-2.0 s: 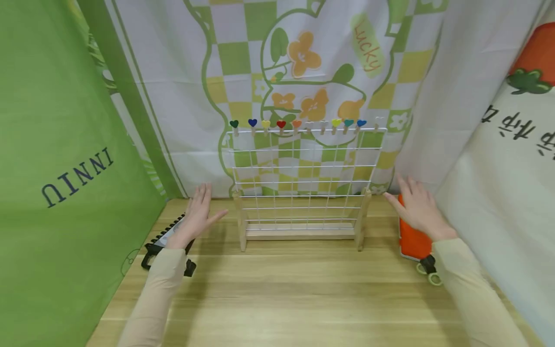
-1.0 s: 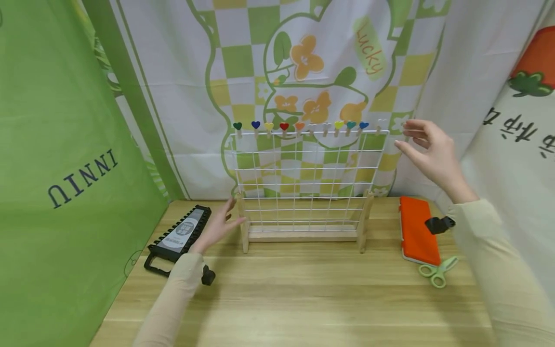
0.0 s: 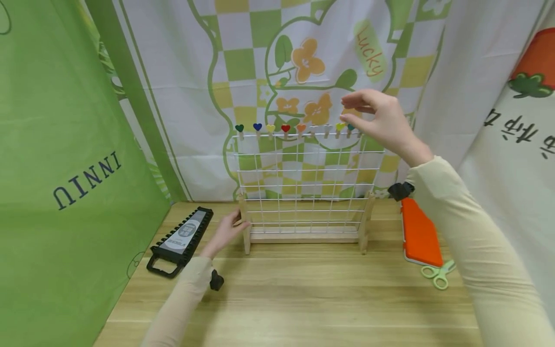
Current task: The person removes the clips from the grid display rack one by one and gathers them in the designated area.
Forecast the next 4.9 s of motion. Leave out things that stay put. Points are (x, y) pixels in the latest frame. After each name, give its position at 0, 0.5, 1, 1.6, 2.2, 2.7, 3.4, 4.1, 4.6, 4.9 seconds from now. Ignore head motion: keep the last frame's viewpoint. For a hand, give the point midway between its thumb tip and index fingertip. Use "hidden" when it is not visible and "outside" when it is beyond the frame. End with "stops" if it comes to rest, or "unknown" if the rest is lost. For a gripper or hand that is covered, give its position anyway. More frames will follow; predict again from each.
dark green heart clip: (240, 130) (240, 130) (240, 130) (240, 130) (240, 130) (240, 132) (239, 132) (240, 121) (254, 134) (263, 156)
right hand: (345, 112) (317, 114) (294, 114) (261, 120) (245, 127) (241, 130) (244, 130) (245, 119) (261, 133) (269, 153)

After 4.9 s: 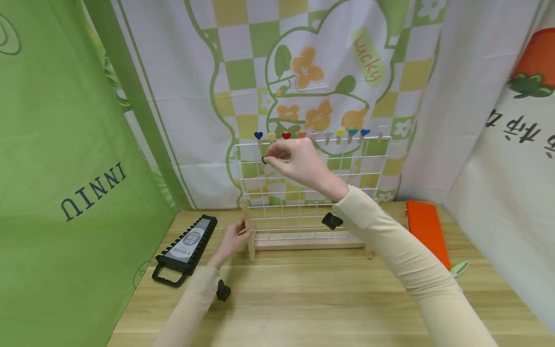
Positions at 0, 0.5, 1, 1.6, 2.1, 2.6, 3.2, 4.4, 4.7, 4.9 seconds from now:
dark green heart clip: (265, 162) (273, 197) (275, 225) (279, 257) (277, 267) stops
right hand: (270, 159) (279, 194) (279, 223) (283, 253) (281, 262) (281, 262) (284, 252) (278, 148) (275, 130) (271, 128)

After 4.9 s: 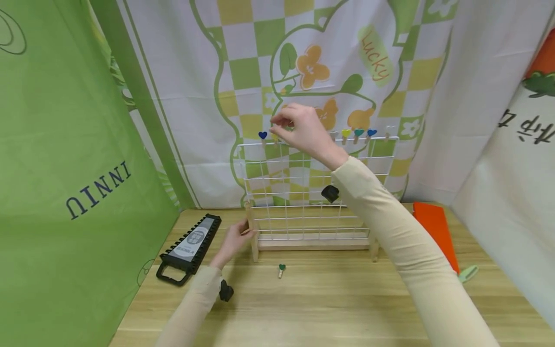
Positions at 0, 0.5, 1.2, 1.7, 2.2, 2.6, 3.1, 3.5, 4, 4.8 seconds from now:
dark blue heart clip: (263, 137) (262, 136) (264, 138) (264, 137) (263, 135) (272, 158) (286, 209) (294, 242) (291, 268) (289, 271)
right hand: (275, 128) (266, 135) (268, 134) (268, 132) (268, 131) (278, 155) (289, 206) (297, 238) (294, 260) (292, 263)

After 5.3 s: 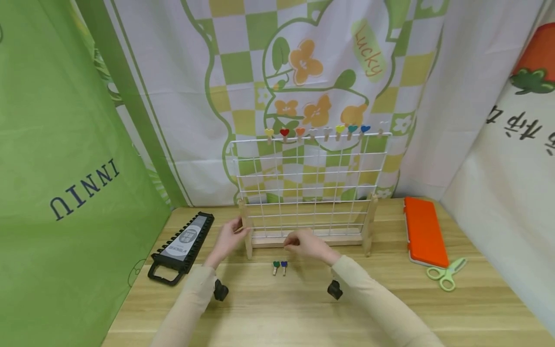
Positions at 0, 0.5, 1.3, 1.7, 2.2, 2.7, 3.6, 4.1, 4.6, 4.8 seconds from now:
pale yellow heart clip: (270, 134) (270, 134) (270, 134) (268, 135) (269, 136) (268, 135) (275, 156) (289, 220) (296, 265) (295, 265)
right hand: (289, 246) (289, 193) (274, 129) (269, 133) (270, 133) (270, 133) (278, 153) (292, 217) (297, 257) (297, 258)

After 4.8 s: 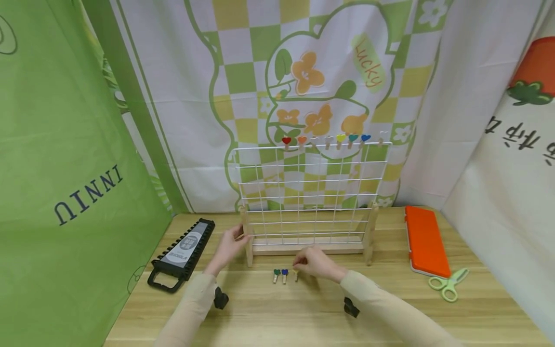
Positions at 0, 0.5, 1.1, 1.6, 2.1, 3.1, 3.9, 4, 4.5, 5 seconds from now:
red heart clip: (286, 143) (286, 143) (286, 143) (286, 143) (286, 143) (286, 143) (292, 155) (294, 164) (300, 229) (302, 264)
right hand: (297, 266) (295, 266) (296, 262) (297, 205) (293, 140) (289, 139) (296, 152) (297, 162) (302, 224) (304, 257)

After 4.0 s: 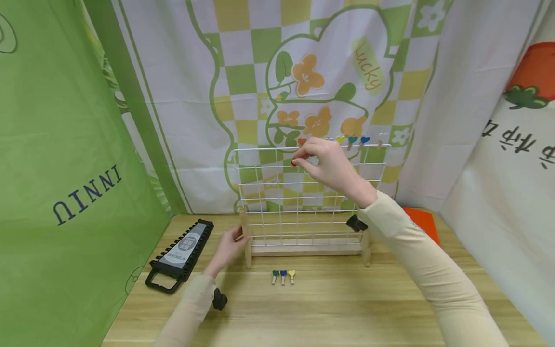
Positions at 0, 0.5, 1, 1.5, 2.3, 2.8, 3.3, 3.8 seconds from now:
red heart clip: (294, 165) (299, 230) (301, 265) (301, 272) stops
right hand: (297, 163) (301, 225) (303, 258) (302, 265) (304, 264) (306, 202) (308, 139) (304, 142)

